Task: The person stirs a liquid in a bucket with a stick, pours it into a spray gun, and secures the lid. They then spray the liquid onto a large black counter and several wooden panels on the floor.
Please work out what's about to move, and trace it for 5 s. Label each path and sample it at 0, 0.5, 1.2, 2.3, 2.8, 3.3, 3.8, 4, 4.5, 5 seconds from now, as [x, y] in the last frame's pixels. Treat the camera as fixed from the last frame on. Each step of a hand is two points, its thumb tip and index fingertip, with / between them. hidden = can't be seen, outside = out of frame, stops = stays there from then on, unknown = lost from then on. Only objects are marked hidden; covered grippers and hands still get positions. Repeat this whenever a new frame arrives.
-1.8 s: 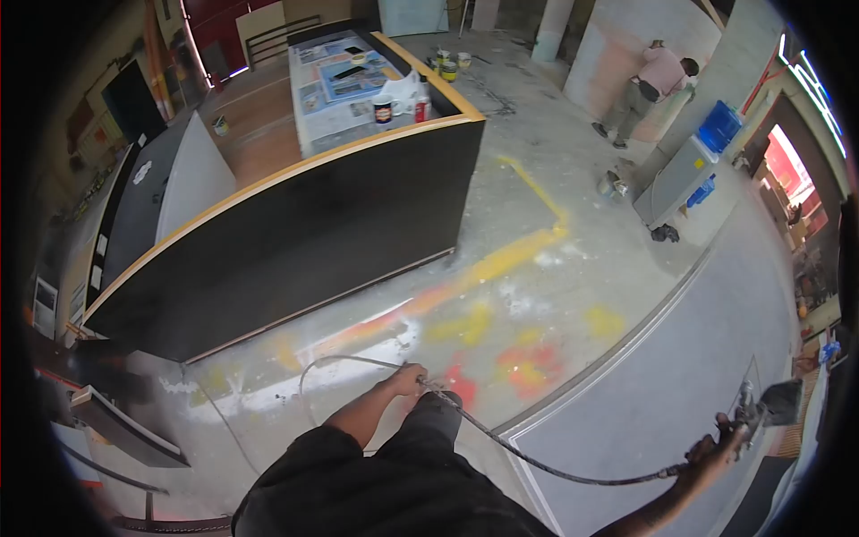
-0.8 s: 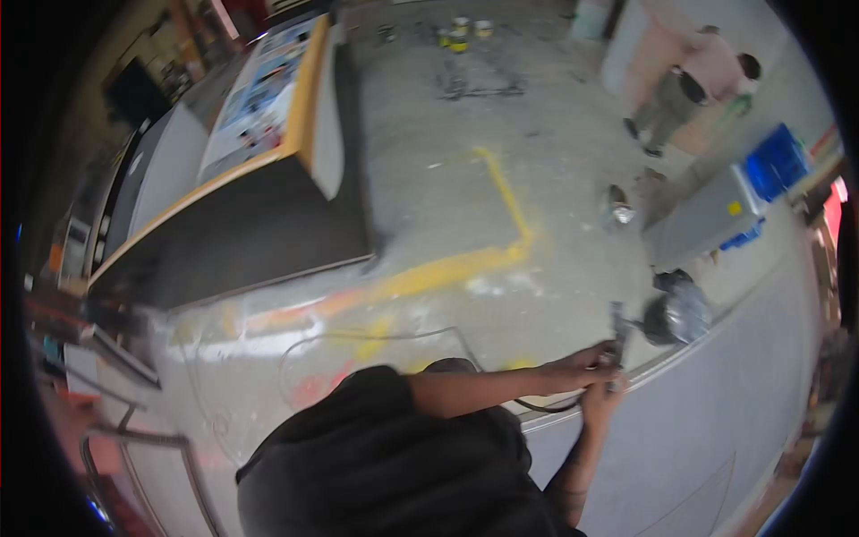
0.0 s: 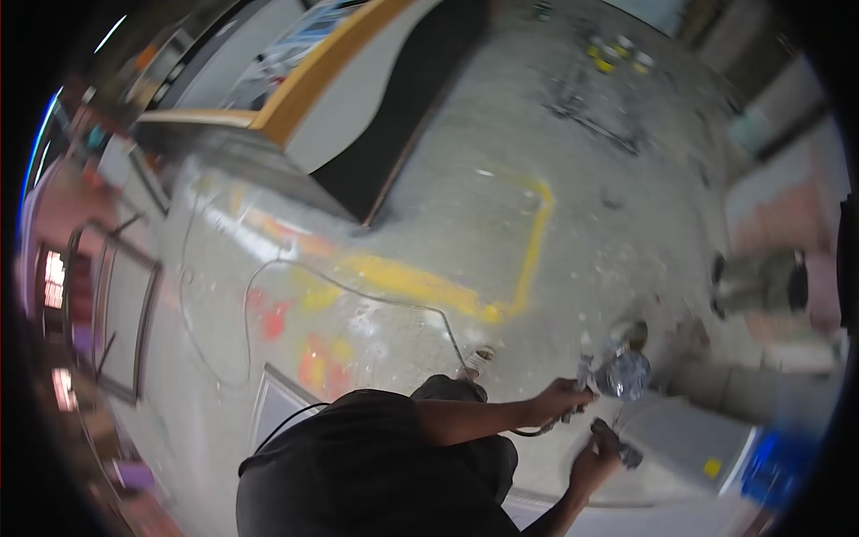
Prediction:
paint spray gun with cup: [604, 379] [603, 351] [595, 365] [602, 351] [607, 340] [606, 337] [612, 348] [615, 350] stops
round paint-stained cup lid: [627, 375] [625, 339] [622, 359] hidden hidden hidden hidden hidden hidden hidden
long air hose: [436, 313] [472, 326] [506, 332] [565, 331] [560, 326] [530, 324] [524, 330] [523, 329] [511, 328] [498, 328]
small paint bucket: [628, 337] [628, 337] [628, 337] [629, 335] [632, 348] [649, 369] [654, 373] stops
wooden stirring stick: hidden hidden hidden [617, 345] [626, 367] [650, 398] [653, 403] [655, 402] stops
left hand: [592, 397]/[590, 402] [602, 367]/[595, 370] [592, 378]/[581, 375] [602, 363]/[601, 360] [606, 352]/[604, 349] [605, 350]/[601, 346] [609, 361]/[606, 352] stops
right hand: [587, 436]/[605, 419] [620, 338]/[636, 321] [623, 367]/[617, 359] [616, 354]/[621, 339] [626, 370]/[625, 359] [654, 400]/[646, 387] [663, 402]/[650, 391] [668, 400]/[653, 389] stops

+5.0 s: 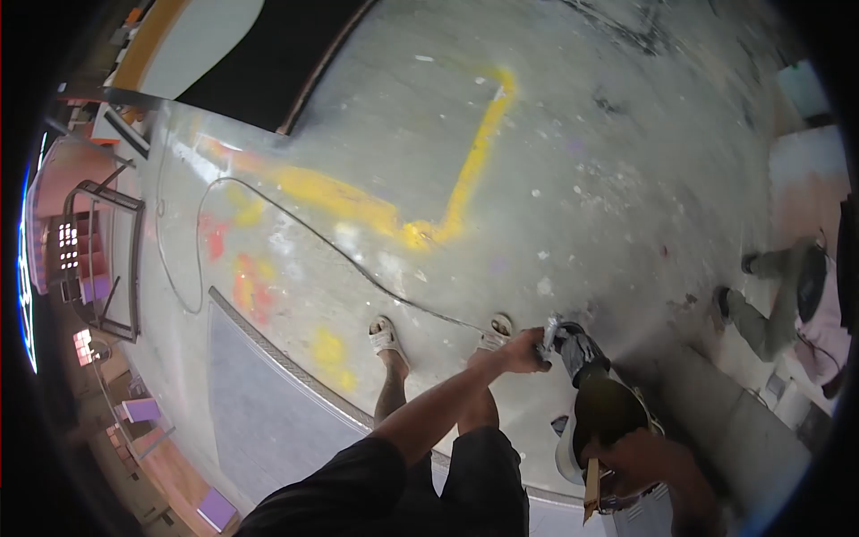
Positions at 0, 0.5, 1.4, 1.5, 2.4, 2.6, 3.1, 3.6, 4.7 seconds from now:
paint spray gun with cup: [569, 348] [567, 348] [528, 332] [518, 335] [415, 379] [341, 399] [178, 398] [122, 358] [80, 279]
round paint-stained cup lid: hidden hidden hidden hidden hidden hidden [188, 366] [77, 362] [79, 269]
long air hose: [360, 268] [390, 286] [350, 258] [354, 258] [279, 270] [223, 293] [136, 328] [95, 285] [76, 247]
small paint bucket: [607, 427] [611, 425] [590, 343] [589, 331] stops
wooden stirring stick: [592, 483] [588, 484] [578, 381] [576, 363] hidden hidden hidden hidden hidden
left hand: [546, 365]/[555, 345] [547, 367]/[555, 346] [509, 356]/[515, 341] [501, 361]/[508, 346] [401, 407]/[412, 390] [332, 429]/[343, 414] [184, 424]/[189, 413] [126, 374]/[129, 369] [80, 288]/[82, 286]
right hand: [607, 494]/[590, 462] [616, 489]/[591, 462] [576, 366]/[573, 366] [589, 343]/[579, 343] [539, 363]/[529, 362] [390, 383]/[381, 360] [183, 354]/[180, 349] [85, 379]/[77, 366] [53, 274]/[50, 265]

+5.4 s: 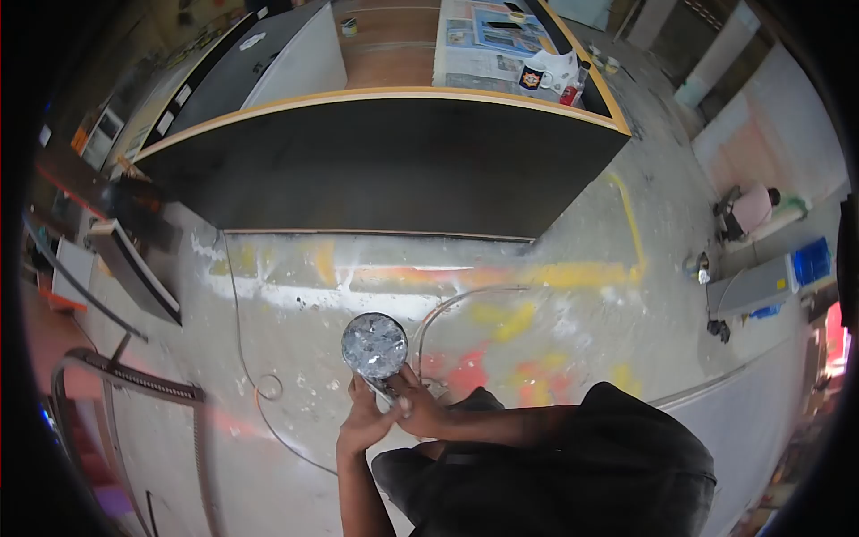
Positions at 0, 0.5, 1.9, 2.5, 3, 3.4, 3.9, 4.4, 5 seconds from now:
paint spray gun with cup: [377, 362] [321, 317] [623, 277] [559, 276] [587, 281] [615, 306] [557, 297] [403, 268] [238, 229]
round paint-stained cup lid: [374, 344] [338, 294] [657, 275] [594, 269] [625, 280] [646, 306] [588, 295] [427, 253] [242, 207]
long air hose: [436, 310] [404, 216] [477, 318] [452, 336] [464, 327] [481, 337] [436, 339] [322, 346] [226, 331]
left hand: [398, 405]/[371, 368] [272, 407]/[324, 375] [400, 370]/[394, 376] [374, 379]/[368, 388] [390, 375]/[384, 383] [390, 381]/[377, 385] [360, 392]/[352, 395] [285, 401]/[281, 405] [230, 399]/[232, 405]
right hand: [398, 406]/[381, 377] [302, 369]/[302, 346] [598, 284]/[592, 280] [530, 298]/[526, 293] [557, 295]/[553, 292] [594, 310]/[590, 305] [532, 308]/[529, 306] [384, 289]/[384, 287] [235, 251]/[236, 252]

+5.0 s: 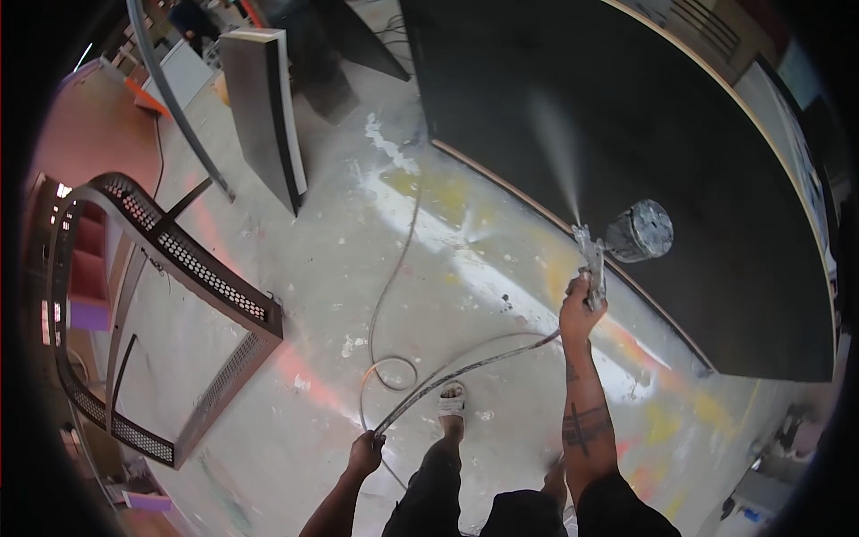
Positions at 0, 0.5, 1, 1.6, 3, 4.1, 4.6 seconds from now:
paint spray gun with cup: [612, 247] [449, 149] [608, 297] [717, 437] [615, 261] [514, 218] [665, 371]
round paint-stained cup lid: [652, 227] [465, 111] [641, 285] [736, 444] [661, 250] [545, 197] [695, 374]
long air hose: [459, 372] [386, 328] [461, 382] [607, 444] [427, 358] [390, 328] [507, 391]
left hand: [382, 438]/[378, 442] [356, 433]/[357, 440] [374, 442]/[371, 447] [494, 472]/[480, 473] [340, 424]/[344, 424] [326, 407]/[329, 410] [385, 428]/[389, 429]
right hand: [580, 276]/[577, 275] [427, 185]/[433, 181] [574, 317]/[577, 312] [699, 437]/[695, 436] [574, 284]/[569, 284] [482, 241]/[488, 239] [637, 374]/[634, 373]

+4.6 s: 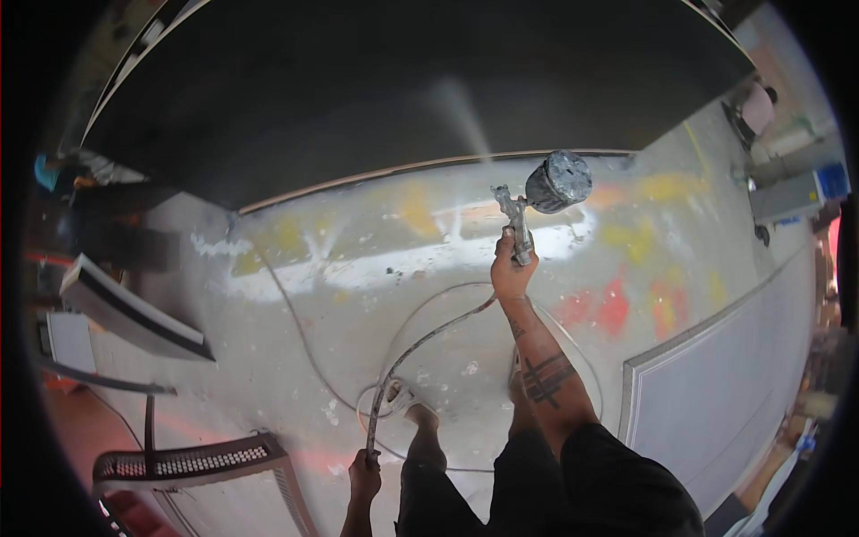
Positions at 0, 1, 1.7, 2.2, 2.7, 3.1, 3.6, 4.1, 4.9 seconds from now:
paint spray gun with cup: [534, 203] [729, 204] [515, 194] [270, 209] [237, 240] [431, 201] [641, 203] [719, 216] [546, 197]
round paint-stained cup lid: [569, 176] [750, 202] [542, 164] [265, 173] [225, 213] [443, 167] [662, 188] [738, 212] [570, 171]
long air hose: [407, 354] [612, 268] [414, 350] [291, 384] [295, 373] [383, 358] [538, 311] [623, 270] [446, 334]
left hand: [371, 458]/[376, 456] [541, 385]/[534, 378] [374, 459]/[376, 453] [336, 481]/[338, 472] [332, 477]/[332, 467] [365, 463]/[368, 456] [458, 426]/[459, 418] [554, 382]/[550, 373] [406, 445]/[406, 438]
right hand: [505, 232]/[503, 234] [714, 201]/[704, 205] [495, 227]/[492, 231] [271, 248]/[273, 244] [246, 273]/[247, 265] [416, 239]/[419, 233] [623, 219]/[620, 220] [705, 216]/[698, 219] [529, 222]/[524, 227]

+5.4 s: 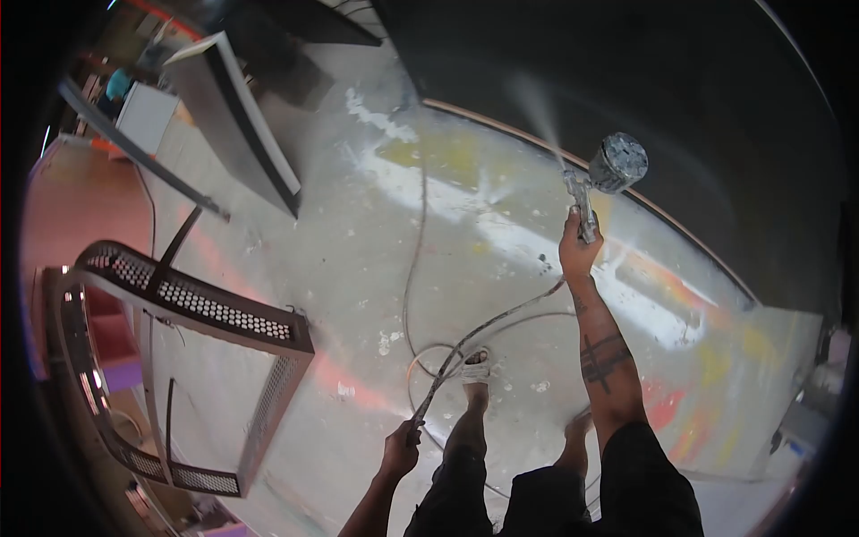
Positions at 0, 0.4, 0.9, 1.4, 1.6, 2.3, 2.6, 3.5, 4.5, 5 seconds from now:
paint spray gun with cup: [599, 184] [458, 128] [607, 219] [734, 336] [752, 361] [767, 388] [743, 348] [520, 155] [716, 319] [762, 397]
round paint-stained cup lid: [625, 154] [457, 91] [629, 192] [754, 332] [768, 360] [779, 394] [762, 348] [530, 124] [738, 316] [775, 403]
long air hose: [472, 333] [426, 319] [499, 351] [629, 385] [666, 392] [699, 381] [653, 375] [432, 316] [594, 368] [692, 401]
right hand: [571, 211]/[571, 209] [446, 165]/[457, 157] [584, 245]/[586, 241] [716, 342]/[713, 341] [738, 363]/[734, 362] [759, 381]/[753, 378] [727, 349]/[722, 348] [497, 183]/[501, 178] [693, 323]/[690, 321] [753, 392]/[749, 389]

